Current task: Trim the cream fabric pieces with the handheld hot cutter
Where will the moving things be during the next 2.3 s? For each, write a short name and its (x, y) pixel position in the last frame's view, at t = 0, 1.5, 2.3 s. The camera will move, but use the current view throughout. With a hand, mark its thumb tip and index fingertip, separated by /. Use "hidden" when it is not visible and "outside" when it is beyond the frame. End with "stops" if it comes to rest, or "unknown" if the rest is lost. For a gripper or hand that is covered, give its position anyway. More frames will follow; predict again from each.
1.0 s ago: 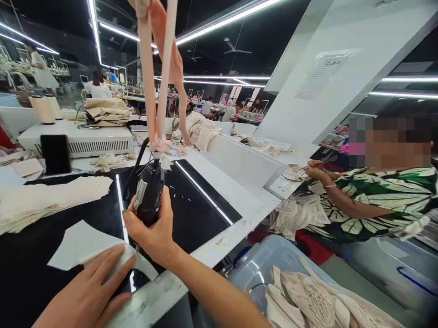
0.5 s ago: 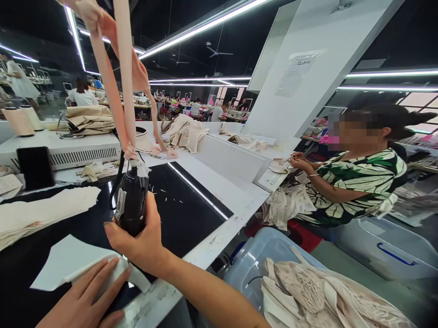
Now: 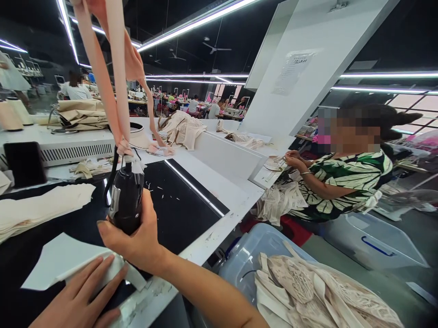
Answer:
black handheld hot cutter: (127, 200) (129, 198) (137, 190)
cream fabric piece: (74, 261) (78, 258) (91, 255)
left hand: (120, 306)/(127, 271) (120, 303)/(127, 271) (131, 302)/(128, 263)
right hand: (95, 223)/(123, 201) (95, 223)/(123, 203) (110, 205)/(127, 193)

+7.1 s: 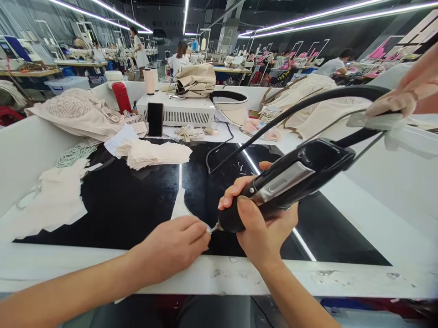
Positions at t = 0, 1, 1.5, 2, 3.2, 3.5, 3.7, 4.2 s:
black handheld hot cutter: (287, 185) (288, 178) (277, 174) (273, 174) (256, 172) (246, 167) (245, 165) (237, 164)
cream fabric piece: (185, 219) (184, 218) (184, 218) (184, 218) (177, 252) stops
left hand: (204, 237)/(203, 236) (198, 240)/(208, 232) (199, 240)/(209, 233) (199, 242)/(210, 234) (190, 240)/(197, 230) (191, 241)/(198, 228) (191, 241)/(198, 228) (190, 238)/(193, 225)
right hand: (234, 192)/(260, 167) (238, 190)/(259, 171) (233, 185)/(252, 169) (229, 181)/(249, 171) (218, 180)/(238, 165) (210, 176)/(230, 165) (209, 172)/(227, 166) (202, 173)/(220, 165)

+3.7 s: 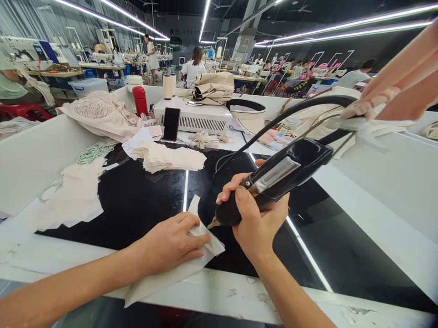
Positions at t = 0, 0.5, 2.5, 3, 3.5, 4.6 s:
black handheld hot cutter: (272, 179) (264, 177) hidden hidden (253, 177) (241, 161)
cream fabric piece: (186, 262) (186, 264) hidden hidden (192, 251) (193, 244)

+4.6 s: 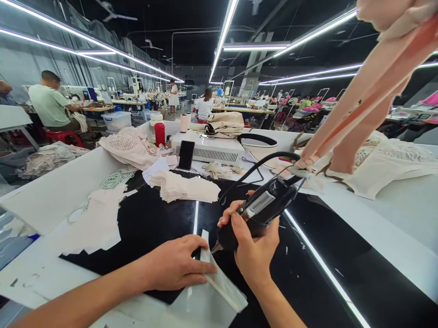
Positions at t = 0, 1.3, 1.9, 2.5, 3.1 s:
black handheld hot cutter: (259, 210) (309, 213) stops
cream fabric piece: (207, 293) (202, 306) (216, 302) (195, 307) (185, 166)
left hand: (207, 282)/(217, 269) (230, 278)/(225, 281) (222, 270)/(224, 253) (194, 279)/(177, 270) (175, 165)/(171, 167)
right hand: (230, 209)/(244, 203) (325, 259)/(342, 240) (214, 292)/(218, 304) (216, 306)/outside (203, 173)/(199, 170)

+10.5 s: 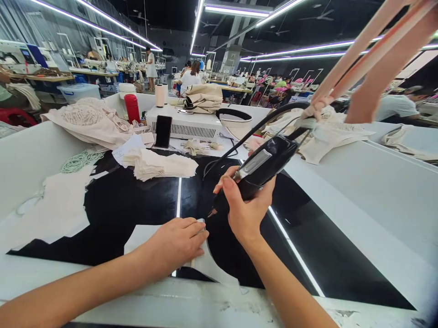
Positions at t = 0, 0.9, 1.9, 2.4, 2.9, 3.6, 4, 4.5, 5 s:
black handheld hot cutter: (259, 170) (252, 172) (253, 171) (253, 170) (249, 171) (244, 173) (277, 182) (289, 203) (286, 201)
cream fabric piece: (177, 246) (175, 246) (174, 247) (174, 247) (174, 247) (174, 247) (162, 238) (146, 233) (147, 233)
left hand: (204, 249)/(207, 234) (206, 248)/(205, 234) (205, 243)/(204, 235) (205, 247)/(203, 235) (203, 246)/(203, 236) (203, 247)/(202, 235) (184, 233)/(188, 224) (203, 269)/(205, 256) (205, 272)/(206, 250)
right hand: (221, 174)/(241, 162) (219, 178)/(238, 171) (219, 178)/(239, 168) (219, 178)/(240, 167) (218, 176)/(236, 170) (213, 179)/(229, 173) (238, 184)/(255, 173) (245, 208)/(261, 187) (241, 207)/(255, 189)

